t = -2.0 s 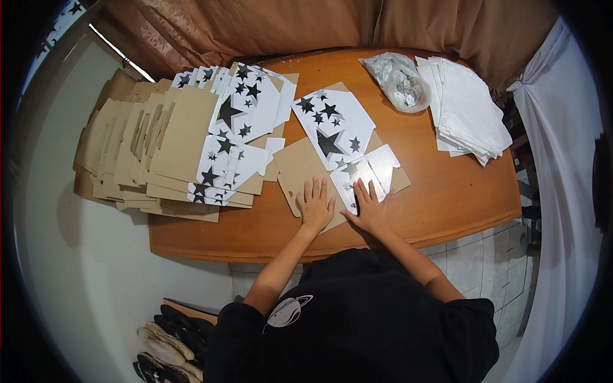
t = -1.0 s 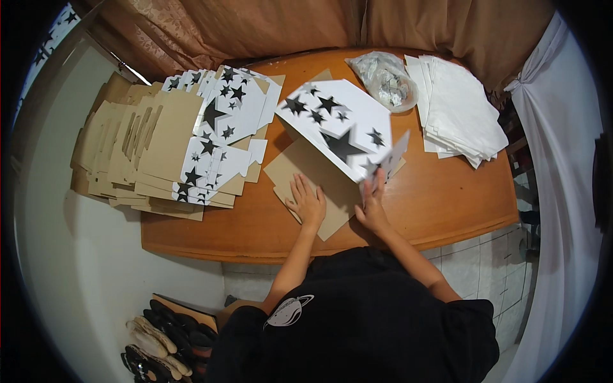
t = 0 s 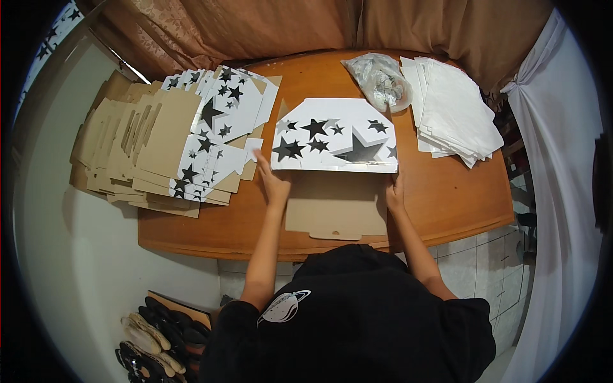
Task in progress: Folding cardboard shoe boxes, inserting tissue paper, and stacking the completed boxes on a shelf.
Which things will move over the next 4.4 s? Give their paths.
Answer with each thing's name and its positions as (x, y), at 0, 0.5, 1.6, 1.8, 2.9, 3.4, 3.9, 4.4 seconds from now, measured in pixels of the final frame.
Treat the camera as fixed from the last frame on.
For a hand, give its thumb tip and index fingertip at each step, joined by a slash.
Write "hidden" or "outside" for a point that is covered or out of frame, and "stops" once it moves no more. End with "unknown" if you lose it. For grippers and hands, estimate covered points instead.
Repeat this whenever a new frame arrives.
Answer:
star-patterned cardboard shoe box: (335, 155) (333, 163) (330, 160) (332, 157) (329, 173) (331, 182) stops
left hand: (289, 166)/(255, 150) (284, 185)/(273, 165) (282, 181)/(279, 160) (284, 171)/(283, 153) (287, 212)/(270, 197) (292, 218)/(272, 192) (296, 221)/(252, 192) (298, 220)/(244, 197)
right hand: (388, 177)/(394, 159) (391, 168)/(394, 144) (387, 165)/(385, 150) (389, 160)/(386, 147) (383, 198)/(388, 181) (388, 204)/(389, 182) (379, 198)/(397, 183) (367, 144)/(388, 114)

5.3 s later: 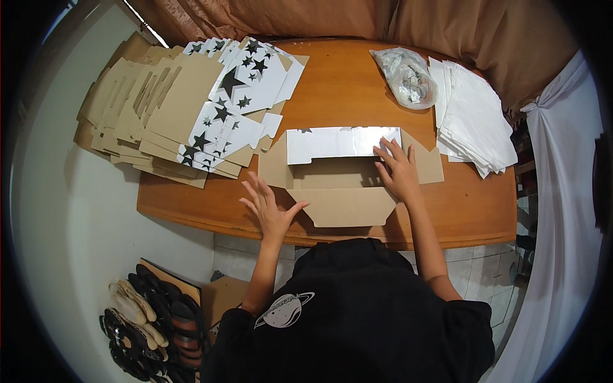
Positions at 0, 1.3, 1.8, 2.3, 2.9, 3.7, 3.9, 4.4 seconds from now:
left hand: (306, 203)/(258, 177) (359, 200)/(359, 157) (359, 202)/(360, 156) (308, 222)/(301, 185) (303, 182)/(299, 171) (324, 192)/(313, 173) (328, 192)/(314, 172) (317, 156)/(288, 139)
right hand: (380, 165)/(377, 151) (375, 199)/(388, 171) (367, 202)/(372, 173) (385, 212)/(393, 183) (389, 182)/(394, 167) (361, 190)/(369, 169) (361, 191)/(369, 170) (365, 188)/(371, 167)

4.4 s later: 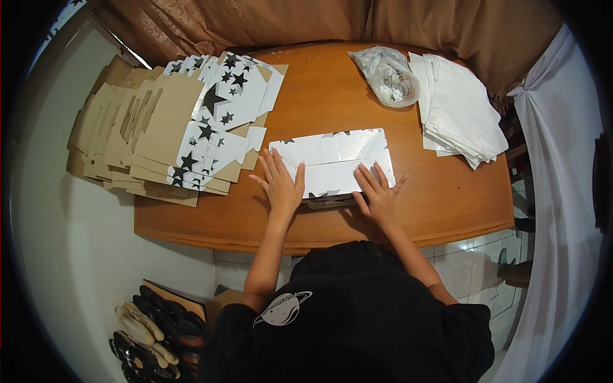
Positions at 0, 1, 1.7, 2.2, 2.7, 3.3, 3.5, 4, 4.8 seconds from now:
star-patterned cardboard shoe box: (331, 167) (333, 164) (376, 114) (349, 146) (331, 151) (331, 152) (329, 154) (329, 142) (329, 142)
left hand: (303, 166)/(272, 153) (367, 194)/(376, 143) (408, 135)/(396, 81) (293, 165)/(294, 125) (288, 126)/(278, 102) (293, 160)/(284, 137) (291, 162)/(284, 137) (338, 154)/(324, 131) (429, 155)/(431, 135)
right hand: (354, 193)/(357, 173) (396, 168)/(406, 148) (389, 186)/(420, 158) (365, 200)/(394, 159) (353, 214)/(362, 187) (378, 181)/(387, 156) (378, 169)/(389, 147) (383, 166)/(394, 147) (449, 152)/(452, 147)

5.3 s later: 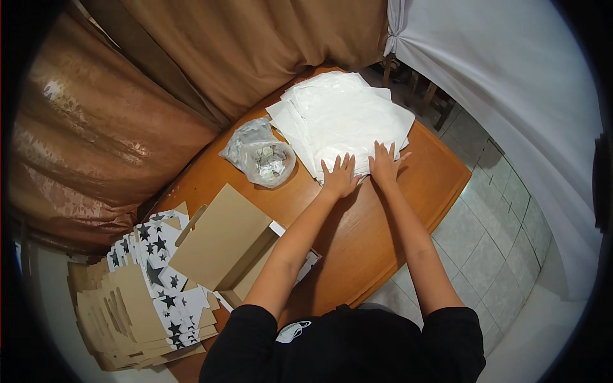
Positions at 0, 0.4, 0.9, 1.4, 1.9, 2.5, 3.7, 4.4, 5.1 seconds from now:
white tissue paper sheet: (356, 124) (353, 124) (355, 124) (352, 171) (301, 163) (235, 240) (246, 249) (258, 264) (265, 268)
right hand: (373, 159)/(377, 143) (373, 163)/(371, 147) (381, 162)/(376, 152) (350, 225)/(348, 213) (356, 176)/(359, 158) (286, 226)/(274, 225) (278, 249)/(247, 240) (296, 256)/(283, 229) (288, 259)/(273, 240)

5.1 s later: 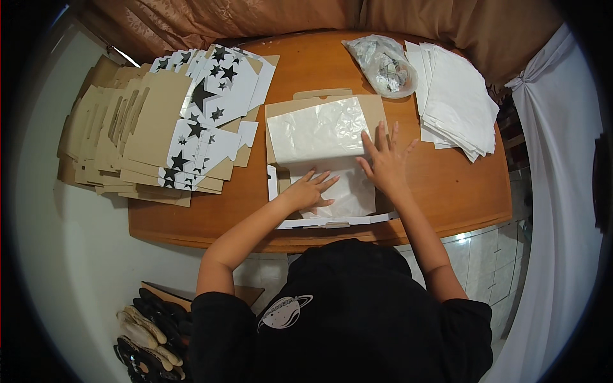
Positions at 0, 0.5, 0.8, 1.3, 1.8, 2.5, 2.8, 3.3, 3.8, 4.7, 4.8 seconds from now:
white tissue paper sheet: (326, 156) (331, 156) (328, 158) (336, 164) stops
small silica gel packet: hidden hidden hidden hidden hidden hidden hidden hidden (403, 93) (302, 199) (302, 199)
left hand: (313, 213)/(332, 205) (308, 217)/(338, 193) (306, 219)/(338, 194) (303, 221)/(337, 195) (327, 166)/(326, 134) (367, 126)/(363, 103) (393, 105)/(392, 90) (395, 96)/(394, 84) (358, 125)/(357, 99) (272, 146)/(266, 135) (274, 145)/(268, 136)
right hand: (360, 160)/(364, 133) (369, 158)/(376, 129) (356, 211)/(333, 187) (365, 202)/(343, 179) (359, 156)/(363, 129) (380, 117)/(379, 103) (398, 100)/(398, 90) (388, 96)/(392, 87) (402, 93)/(404, 88) (389, 126)/(392, 119) (385, 128)/(388, 118)

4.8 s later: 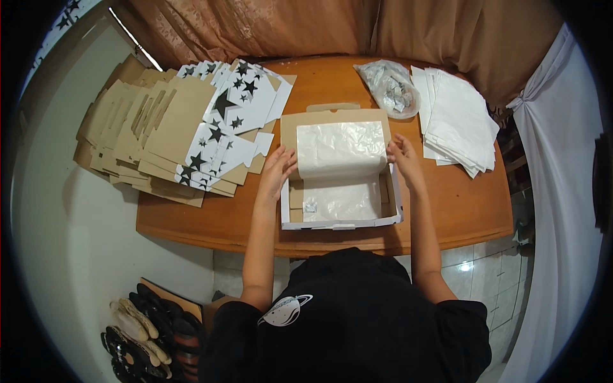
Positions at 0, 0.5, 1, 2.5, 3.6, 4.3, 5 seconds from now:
white tissue paper sheet: (341, 172) (340, 178) (345, 196) (340, 187) hidden hidden hidden
left hand: (288, 153)/(283, 147) (294, 165)/(296, 156) (285, 191)/(296, 191) (250, 155)/(281, 149) (315, 214)/(291, 187) (334, 221)/(330, 211) (332, 216)/(330, 205)
right hand: (389, 142)/(393, 136) (386, 160)/(382, 155) (403, 197)/(386, 193) (416, 154)/(400, 140) (363, 213)/(367, 192) (347, 213)/(347, 197) (348, 215)/(346, 207)

